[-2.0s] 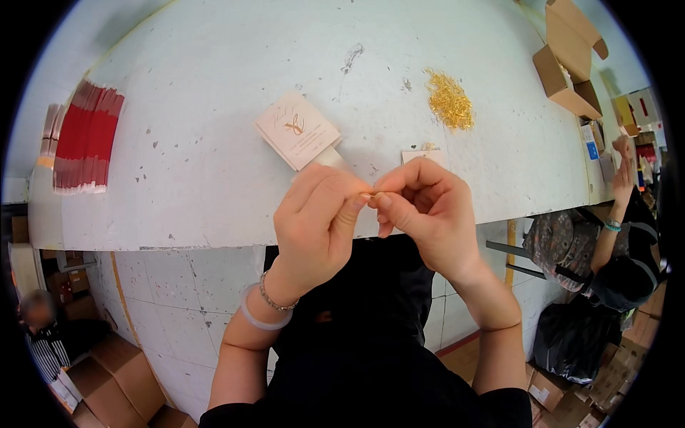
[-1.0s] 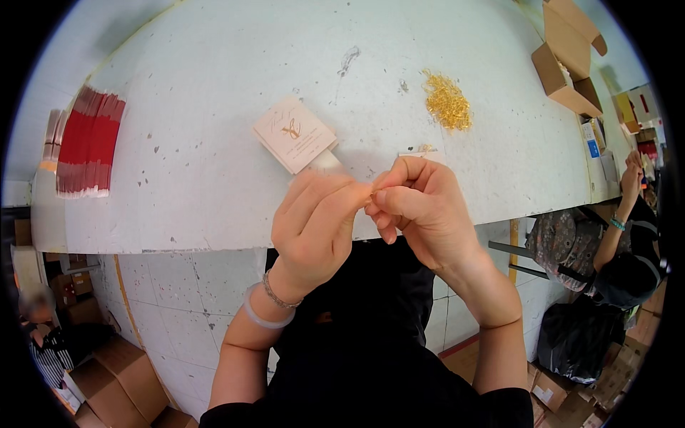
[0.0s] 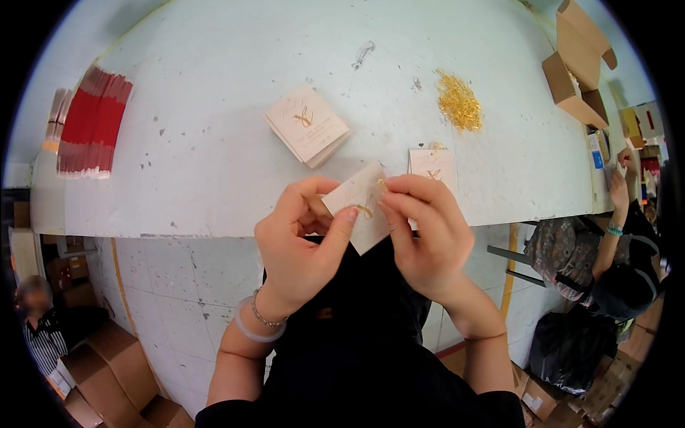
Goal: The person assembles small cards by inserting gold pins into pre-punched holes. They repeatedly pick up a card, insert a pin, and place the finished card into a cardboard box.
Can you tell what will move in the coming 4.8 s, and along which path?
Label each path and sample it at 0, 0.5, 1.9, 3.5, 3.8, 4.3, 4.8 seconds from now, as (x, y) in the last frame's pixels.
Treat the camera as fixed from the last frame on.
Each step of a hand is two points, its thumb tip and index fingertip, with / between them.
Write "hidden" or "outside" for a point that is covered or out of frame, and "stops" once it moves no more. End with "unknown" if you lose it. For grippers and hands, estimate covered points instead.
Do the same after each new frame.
cream card with gold logo: (360, 209) (369, 212) (411, 269) (390, 294) (444, 182) (440, 168) (439, 172)
small gold pin: (381, 185) (382, 185) (420, 260) (404, 289) (445, 155) (427, 143) (430, 147)
left hand: (349, 211)/(335, 187) (362, 217)/(360, 194) (389, 262)/(416, 250) (379, 289)/(394, 274) (424, 177)/(419, 162) (424, 198)/(417, 143) (423, 217)/(418, 152)
right hand: (388, 207)/(388, 194) (390, 219)/(393, 191) (420, 259)/(418, 251) (403, 280)/(405, 289) (447, 157)/(453, 160) (432, 148)/(440, 151) (433, 150)/(442, 151)

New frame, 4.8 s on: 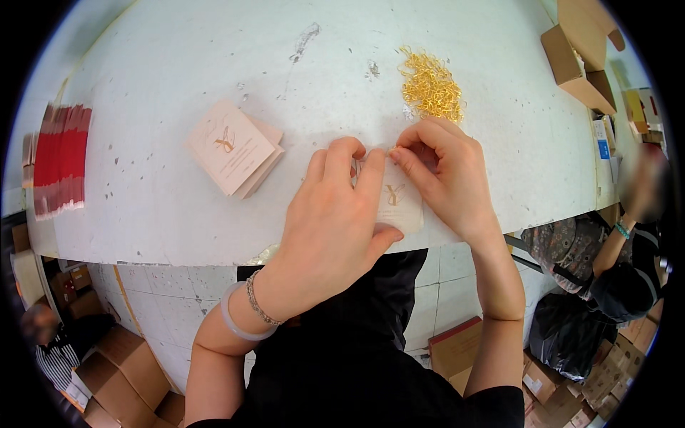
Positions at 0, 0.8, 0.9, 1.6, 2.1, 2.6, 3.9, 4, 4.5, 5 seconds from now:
cream card with gold logo: (228, 147) (228, 147) (228, 147) (228, 147) (228, 147) (228, 147) (220, 127) (209, 130) (290, 198) (340, 201)
small gold pin: hidden hidden hidden (450, 89) (318, 207) (304, 243) (308, 208) (311, 206) (303, 174) (359, 174)
left hand: (387, 233)/(376, 157) (387, 233)/(373, 154) (387, 232)/(372, 151) (371, 168)/(371, 137) (308, 206)/(303, 204) (299, 234)/(291, 232) (210, 146)/(178, 116) (198, 137)/(170, 115) (268, 209)/(251, 198) (314, 206)/(312, 204)
right hand: (397, 152)/(409, 153) (466, 128)/(467, 112) (450, 126)/(451, 109) (454, 97)/(449, 94) (331, 211)/(336, 209) (304, 249)/(304, 251) (318, 219)/(307, 210) (318, 214)/(309, 206) (319, 186)/(314, 169) (372, 189)/(362, 148)

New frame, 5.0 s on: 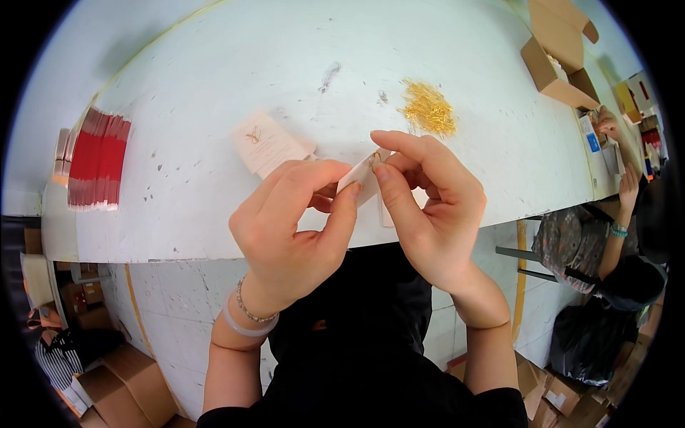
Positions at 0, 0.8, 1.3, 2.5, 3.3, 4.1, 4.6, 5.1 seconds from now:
cream card with gold logo: (364, 174) (410, 191) (400, 197) (380, 208) stops
cream card with gold logo: (260, 140) (260, 140) (260, 140) (260, 140) (260, 140) (260, 140) (266, 140) (289, 154)
small gold pin: (376, 158) (411, 153) (398, 163) hidden hidden hidden hidden hidden
small gold pin: hidden hidden hidden (344, 178) (312, 184) (311, 182) (338, 167) (304, 137)
left hand: (345, 181)/(346, 173) (399, 182)/(395, 160) (383, 193)/(383, 170) (339, 178)/(337, 180) (304, 177)/(306, 188) (309, 173)/(315, 189) (248, 143)/(224, 118) (277, 155)/(256, 133)
right hand: (385, 170)/(377, 139) (420, 148)/(420, 148) (408, 162)/(411, 161) (358, 180)/(357, 177) (330, 188)/(332, 182) (333, 191)/(325, 175) (350, 166)/(347, 167) (328, 146)/(329, 142)

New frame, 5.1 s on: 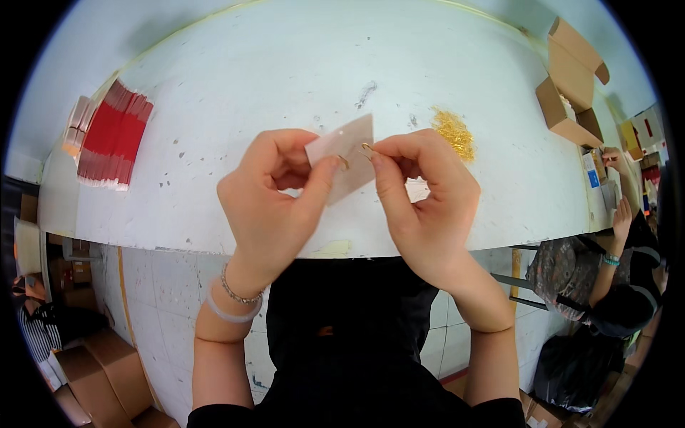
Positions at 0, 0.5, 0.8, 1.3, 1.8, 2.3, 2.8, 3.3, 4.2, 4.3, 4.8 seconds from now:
cream card with gold logo: (341, 160) (382, 166) (401, 157) (432, 212) (420, 217) stops
small gold pin: (366, 148) (395, 144) (421, 163) (444, 177) (425, 181) (427, 178) (427, 178) hidden hidden hidden hidden
small gold pin: hidden hidden hidden hidden hidden hidden hidden (381, 164) (352, 182) (353, 179) (371, 184)
left hand: (326, 159)/(310, 135) (368, 171)/(371, 159) (374, 182)/(402, 171) (419, 211)/(421, 178) (410, 214)/(411, 189) (409, 213)/(409, 186) (415, 209)/(411, 180) (373, 171)/(375, 167) (344, 174)/(344, 188) (346, 173)/(349, 187) (318, 148)/(306, 144)
right hand: (379, 158)/(383, 156) (402, 154)/(401, 146) (425, 165)/(417, 153) (448, 174)/(449, 173) (432, 184)/(434, 182) (441, 169)/(442, 165) (448, 139)/(448, 137) (393, 166)/(392, 171) (371, 189)/(366, 180) (374, 189)/(367, 179) (387, 186)/(385, 184)

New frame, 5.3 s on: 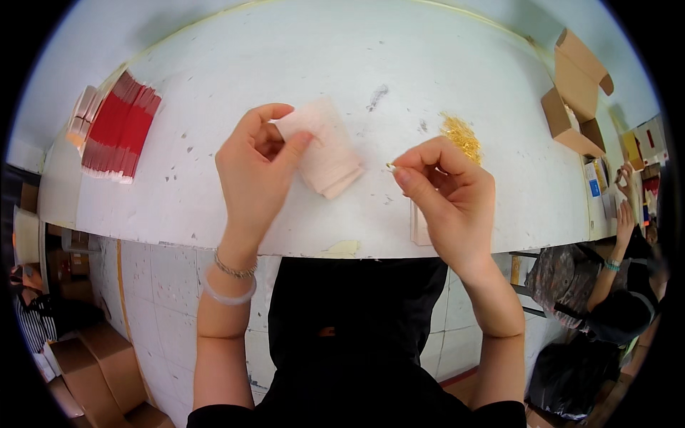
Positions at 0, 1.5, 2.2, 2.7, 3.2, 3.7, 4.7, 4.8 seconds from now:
cream card with gold logo: (316, 137) (442, 213) (442, 208) (434, 220) stops
cream card with gold logo: hidden (406, 248) (385, 255) (392, 234) (401, 180) (403, 152) (403, 171) (404, 170)
small gold pin: (391, 167) (439, 182) (433, 182) (435, 183) (435, 183) hidden hidden hidden
small gold pin: hidden hidden hidden hidden (444, 128) (404, 167) (403, 181) (403, 180)
left hand: (306, 134)/(292, 118) (425, 216)/(416, 193) (406, 226)/(396, 190) (376, 214)/(389, 199) (390, 175)/(400, 165) (388, 172)/(392, 165) (382, 173)/(394, 172) (382, 172)/(393, 172)
right hand: (397, 174)/(399, 170) (440, 183)/(445, 182) (432, 187)/(438, 184) (448, 137)/(447, 137) (451, 134)/(448, 130) (415, 167)/(409, 159) (407, 182)/(416, 185) (405, 182)/(416, 184)

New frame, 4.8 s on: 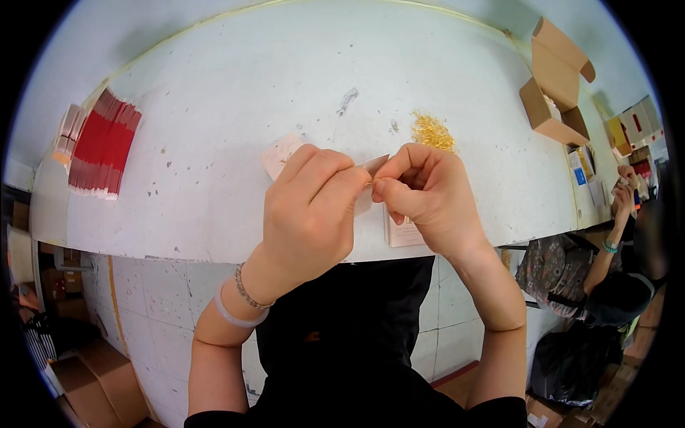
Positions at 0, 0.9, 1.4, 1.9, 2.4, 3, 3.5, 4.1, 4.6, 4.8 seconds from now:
cream card with gold logo: (370, 173) (377, 167) (359, 184) (365, 178) (379, 171) (410, 218) (407, 217) stops
small gold pin: (370, 183) (377, 181) (384, 160) (373, 163) (387, 176) (415, 179) (409, 182) stops
left hand: (349, 176)/(359, 176) (352, 181)/(361, 176) (344, 176)/(344, 152) (355, 185)/(347, 164) (353, 190)/(367, 180) (396, 212)/(392, 189) (393, 216)/(391, 193) (392, 214)/(393, 188) (396, 212)/(392, 184) (392, 196)/(390, 172)
right hand: (373, 185)/(384, 187) (381, 178)/(392, 185) (394, 177)/(393, 170) (381, 181)/(388, 176) (391, 179)/(390, 166) (420, 178)/(422, 178) (414, 187)/(414, 184) (415, 184)/(416, 178) (424, 157)/(427, 152) (429, 147)/(433, 145)

